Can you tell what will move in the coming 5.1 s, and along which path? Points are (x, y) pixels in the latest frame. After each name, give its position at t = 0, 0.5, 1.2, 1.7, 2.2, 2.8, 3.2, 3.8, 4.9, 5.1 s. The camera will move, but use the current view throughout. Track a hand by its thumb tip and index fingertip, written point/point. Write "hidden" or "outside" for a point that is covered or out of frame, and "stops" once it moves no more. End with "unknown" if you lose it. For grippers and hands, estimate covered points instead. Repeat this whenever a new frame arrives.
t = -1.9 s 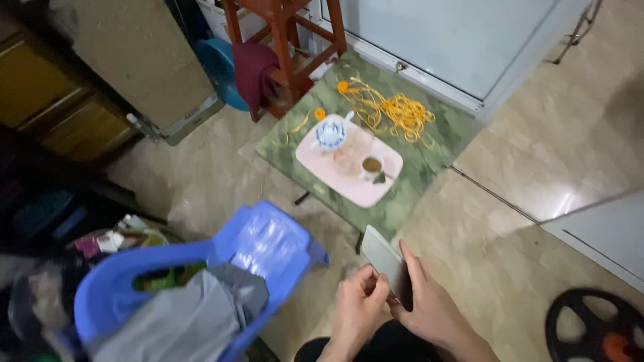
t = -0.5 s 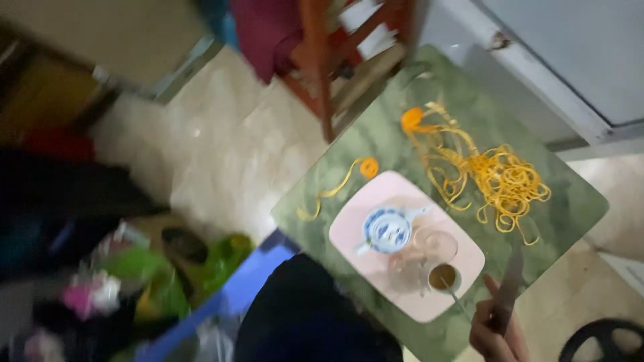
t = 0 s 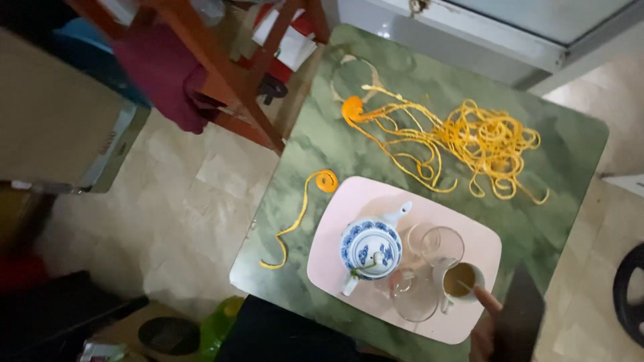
wide steel kitchen knife: (519, 322) (460, 329) (288, 342) (232, 344) outside outside outside outside outside outside
single curled orange peel strip: (310, 191) (310, 191) (187, 201) (153, 242) (147, 312) (163, 323) (169, 332) (148, 343) (152, 340) (152, 338)
right hand: (492, 331)/(476, 291) (453, 325)/(421, 301) outside/(277, 331) outside/(219, 344) outside outside outside outside outside outside

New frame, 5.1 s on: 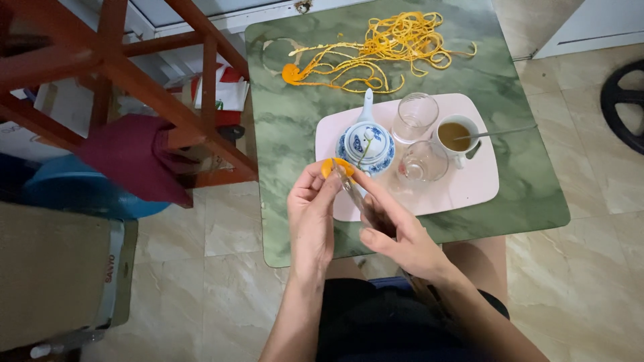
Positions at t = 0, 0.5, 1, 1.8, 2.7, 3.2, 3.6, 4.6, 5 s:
wide steel kitchen knife: (364, 206) (365, 207) (367, 205) (366, 206) (364, 210) (364, 214) (363, 209) (378, 215) (375, 213)
single curled orange peel strip: (336, 168) (333, 170) (337, 170) (349, 171) (350, 171) (349, 172) (355, 173) (355, 186) (355, 190)
left hand: (336, 174)/(337, 166) (340, 174)/(339, 170) (345, 173)/(344, 171) (346, 178)/(351, 171) (348, 180)/(359, 169) (344, 176)/(355, 173) (347, 180)/(356, 164) (349, 173)/(356, 175) (351, 175)/(357, 181)
right hand: (361, 236)/(356, 174) (356, 238)/(356, 175) (358, 236)/(360, 175) (360, 244)/(362, 176) (354, 251)/(363, 173) (356, 252)/(360, 177) (352, 249)/(362, 177) (374, 239)/(365, 172) (377, 241)/(365, 172)

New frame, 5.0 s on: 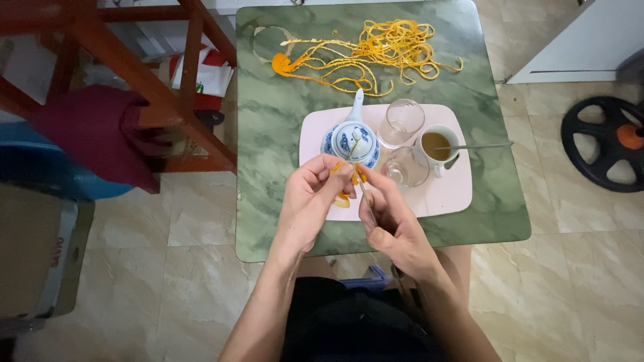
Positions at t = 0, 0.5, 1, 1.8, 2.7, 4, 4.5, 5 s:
wide steel kitchen knife: (368, 207) (381, 195) (379, 197) (381, 194) (321, 209) (372, 197) (363, 199) (349, 209)
single curled orange peel strip: (349, 183) (347, 182) (351, 178) (349, 180) (278, 197) (314, 196) (329, 182) (320, 195)
left hand: (346, 168)/(350, 174) (353, 170)/(358, 175) (351, 167)/(360, 167) (340, 171)/(337, 156) (290, 202)/(288, 182) (275, 175)/(276, 188) (304, 178)/(303, 183) (316, 186)/(322, 184)
right hand: (369, 235)/(360, 167) (404, 214)/(370, 173) (397, 223)/(370, 166) (408, 201)/(360, 173) (331, 213)/(312, 192) (392, 186)/(349, 198) (385, 190)/(348, 204) (361, 220)/(334, 190)

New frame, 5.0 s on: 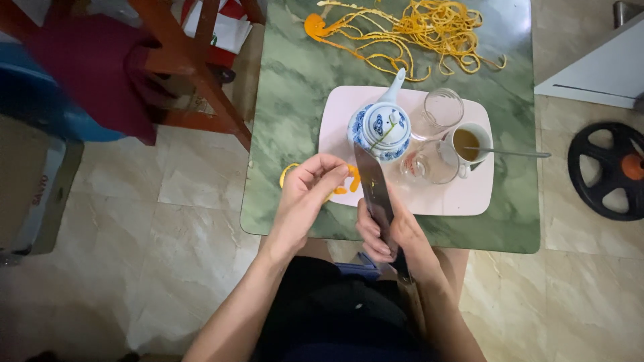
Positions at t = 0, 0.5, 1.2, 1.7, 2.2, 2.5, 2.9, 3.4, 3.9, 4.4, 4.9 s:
wide steel kitchen knife: (378, 203) (390, 203) (397, 199) (389, 201) (391, 205) (388, 209) (384, 214) (374, 208) (362, 212) (380, 206) (372, 211)
single curled orange peel strip: (344, 181) (336, 176) (311, 146) (313, 155) (328, 149) (333, 154) (335, 160) (319, 150) (314, 146) (319, 156) (322, 152)
left hand: (342, 171)/(348, 170) (331, 164)/(340, 163) (295, 127)/(294, 115) (299, 193)/(294, 186) (322, 158)/(326, 140) (322, 156)/(326, 138) (324, 146)/(330, 131) (306, 134)/(306, 124) (304, 127)/(299, 113) (338, 210)/(341, 199) (338, 203)/(342, 204)
right hand: (394, 218)/(363, 179) (422, 208)/(364, 172) (419, 204)/(371, 169) (406, 206)/(363, 179) (411, 212)/(366, 181) (410, 214)/(358, 190) (411, 217)/(344, 196) (391, 188)/(329, 194) (372, 193)/(324, 203) (399, 185)/(344, 196) (390, 204)/(354, 220)

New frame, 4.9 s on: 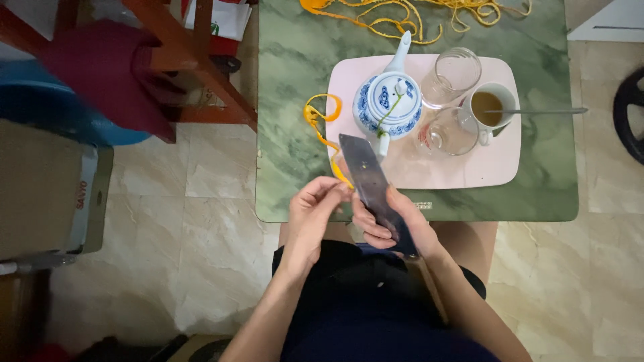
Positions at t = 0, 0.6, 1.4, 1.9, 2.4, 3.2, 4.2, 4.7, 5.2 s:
wide steel kitchen knife: (375, 193) (342, 207) (350, 208) (350, 207) (353, 203) stops
left hand: (342, 187)/(347, 188) (319, 178)/(328, 181) (324, 177)/(334, 177) (327, 179)/(338, 170) (333, 183)/(343, 182) (335, 180)/(341, 184) (344, 186)/(351, 181) (336, 180)/(349, 172) (342, 184)/(354, 166)
right hand: (393, 185)/(358, 204) (340, 243)/(340, 174) (342, 245)/(345, 176) (347, 241)/(349, 180) (351, 240)/(354, 175) (349, 241)/(351, 183) (353, 233)/(357, 186) (352, 241)/(356, 179) (355, 237)/(356, 185)

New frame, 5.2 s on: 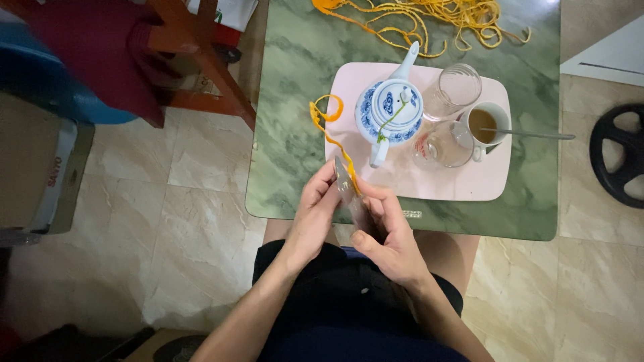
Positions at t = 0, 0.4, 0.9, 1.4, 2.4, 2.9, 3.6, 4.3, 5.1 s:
left hand: (344, 181)/(358, 165) (350, 184)/(363, 171) (341, 180)/(354, 166) (344, 184)/(353, 159) (338, 180)/(342, 180) (338, 186)/(346, 172) (345, 183)/(351, 180) (347, 183)/(350, 185) (343, 185)/(348, 177)

